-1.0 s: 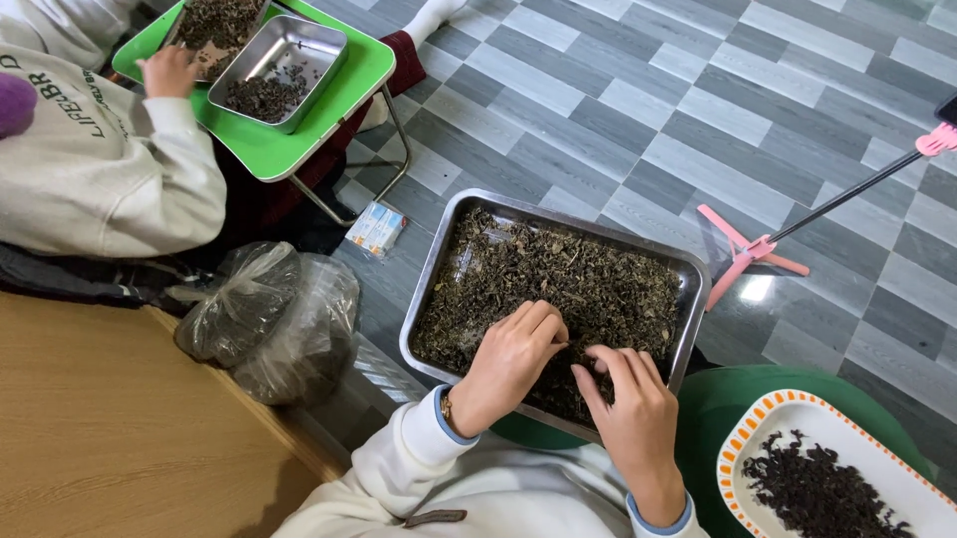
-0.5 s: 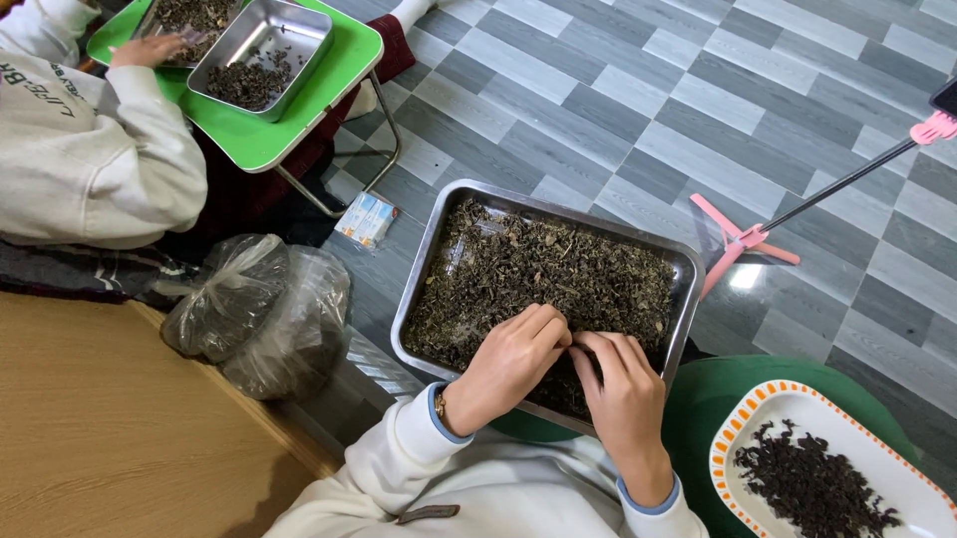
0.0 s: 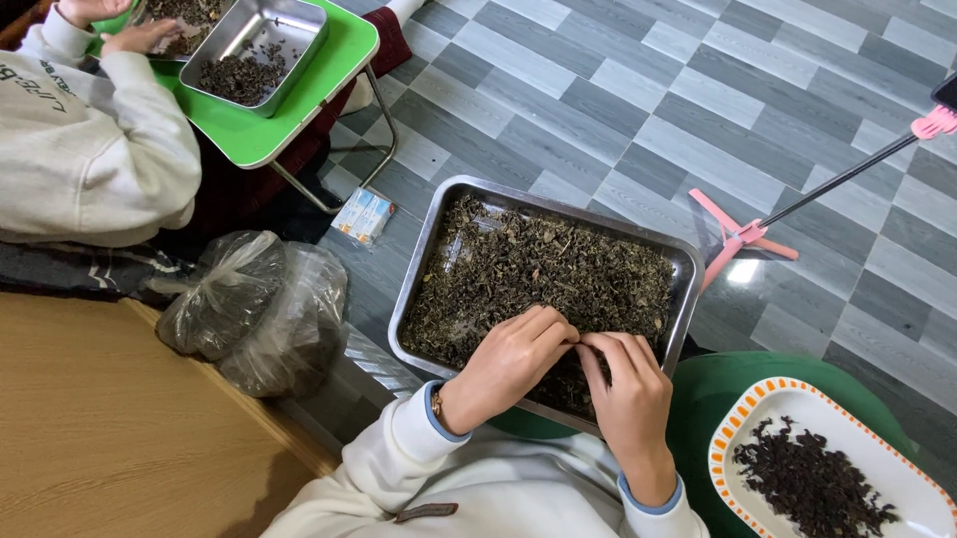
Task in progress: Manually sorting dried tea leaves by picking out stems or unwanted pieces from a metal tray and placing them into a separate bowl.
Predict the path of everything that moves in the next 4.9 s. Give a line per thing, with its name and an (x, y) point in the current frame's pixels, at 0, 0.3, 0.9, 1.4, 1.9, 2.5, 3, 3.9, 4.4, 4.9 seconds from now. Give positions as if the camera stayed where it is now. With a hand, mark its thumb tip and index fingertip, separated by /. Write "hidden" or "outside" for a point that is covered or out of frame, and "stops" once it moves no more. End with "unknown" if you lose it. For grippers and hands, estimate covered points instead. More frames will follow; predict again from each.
small dried tea leaf with stem: (577, 341) (577, 342) (578, 343) (579, 345) (583, 347) (589, 350) (599, 374) hidden hidden hidden
left hand: (572, 342)/(569, 338) (574, 341)/(569, 336) (574, 340)/(565, 339) (574, 344)/(568, 339) (560, 322)/(557, 324) (579, 349)/(580, 349) (603, 371)/(590, 365) (566, 344)/(572, 323) (552, 337)/(541, 337) (533, 334)/(560, 314)
right hand: (582, 345)/(585, 338) (586, 347)/(587, 338) (586, 347)/(588, 338) (585, 349)/(587, 342) (598, 345)/(598, 335) (591, 348)/(596, 342) (606, 381)/(609, 372) (662, 420)/(675, 408) (625, 414)/(633, 407) (622, 346)/(638, 322)

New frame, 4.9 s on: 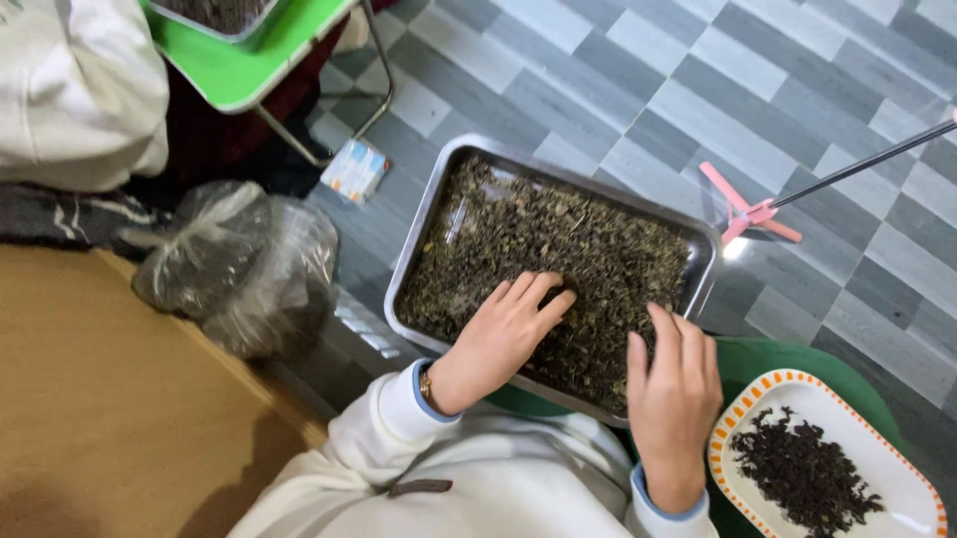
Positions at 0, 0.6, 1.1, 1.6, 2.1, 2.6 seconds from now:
left hand: (539, 314)/(569, 295) (560, 316)/(564, 301) (579, 297)/(580, 290) (586, 293)/(594, 289) (576, 294)/(588, 297) (568, 302)/(580, 300)
right hand: (633, 332)/(652, 308) (609, 306)/(622, 287) (620, 301)/(628, 285) (606, 294)/(609, 275) (604, 297)/(601, 280) (602, 293)/(604, 283)

